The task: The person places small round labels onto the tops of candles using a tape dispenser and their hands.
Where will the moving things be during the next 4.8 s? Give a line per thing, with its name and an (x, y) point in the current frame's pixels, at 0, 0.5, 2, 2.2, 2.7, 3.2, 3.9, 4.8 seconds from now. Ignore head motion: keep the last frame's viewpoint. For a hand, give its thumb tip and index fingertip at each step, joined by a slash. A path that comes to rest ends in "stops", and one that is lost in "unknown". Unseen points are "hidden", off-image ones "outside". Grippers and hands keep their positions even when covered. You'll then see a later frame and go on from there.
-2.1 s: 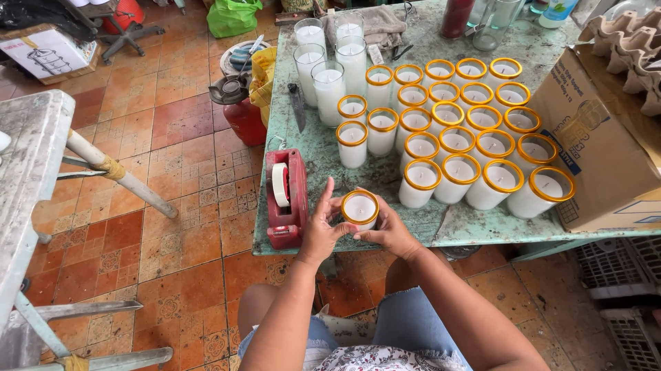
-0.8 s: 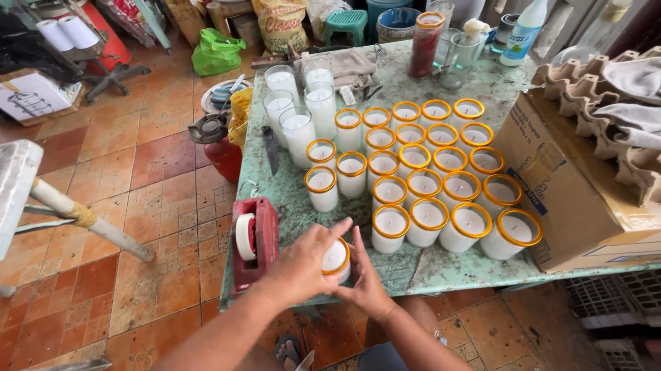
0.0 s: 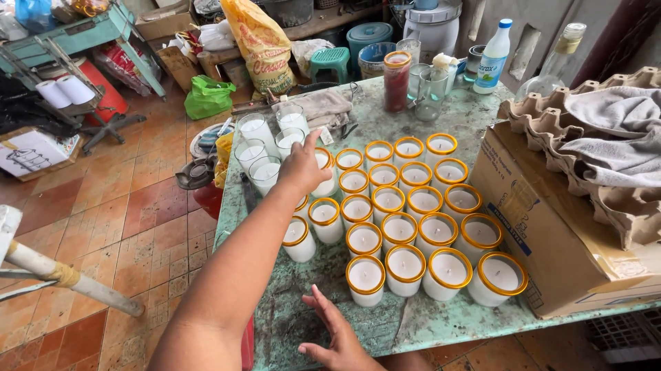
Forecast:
white glass candle with gold rim: (318, 228) (325, 184) stops
white glass candle with gold rim: (322, 170) (322, 170) (310, 134) (285, 188) (308, 313) (299, 313) stops
left hand: (330, 170)/(319, 132) (335, 190)/(315, 151) (313, 143)/(308, 108) (277, 204)/(289, 155) (299, 333)/(317, 294) (181, 328)/(183, 323) (210, 350)/(211, 355) outside
right hand: (299, 346)/(315, 288) (299, 342)/(312, 286) (300, 343)/(311, 291) (314, 329)/(328, 282) (301, 339)/(331, 283) outside/(303, 355) (230, 370)/(233, 351) (239, 369)/(232, 353)

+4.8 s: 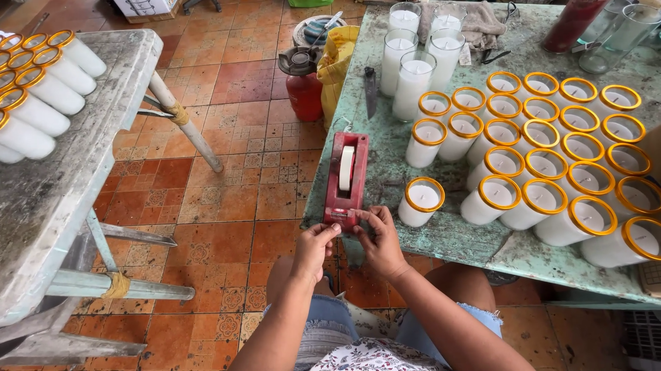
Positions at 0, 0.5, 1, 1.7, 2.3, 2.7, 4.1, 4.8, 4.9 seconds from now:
left hand: (341, 227)/(338, 231) (369, 247)/(365, 247) (410, 224)/(401, 218) (411, 213)/(399, 210) (416, 213)/(401, 208) (436, 215)/(410, 172) (416, 215)/(402, 172) (436, 223)/(405, 170) (440, 222)/(408, 170)
right hand: (356, 226)/(354, 211) (417, 253)/(421, 230) (418, 231)/(402, 190) (411, 234)/(404, 191) (414, 228)/(406, 194) (417, 228)/(410, 198) (421, 229)/(452, 166) (414, 223)/(444, 175) (410, 223)/(446, 178)

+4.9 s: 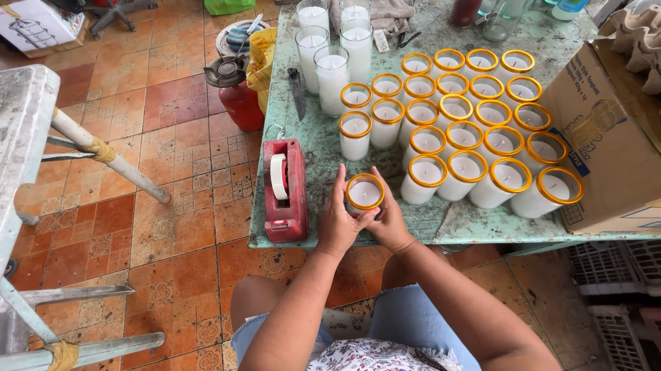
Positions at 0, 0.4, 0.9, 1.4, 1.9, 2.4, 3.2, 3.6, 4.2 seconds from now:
left hand: (379, 211)/(337, 166) (383, 215)/(329, 165) (360, 217)/(325, 166) (359, 213)/(330, 171) (374, 213)/(328, 173) (377, 227)/(327, 174) (374, 215)/(333, 167) (296, 223)/(277, 199) (277, 206)/(277, 212)
right hand: (352, 217)/(377, 167) (356, 221)/(379, 166) (359, 229)/(364, 167) (358, 229)/(363, 168) (353, 220)/(373, 171) (369, 230)/(381, 175) (350, 222)/(377, 180) (364, 234)/(405, 195) (297, 234)/(298, 222)

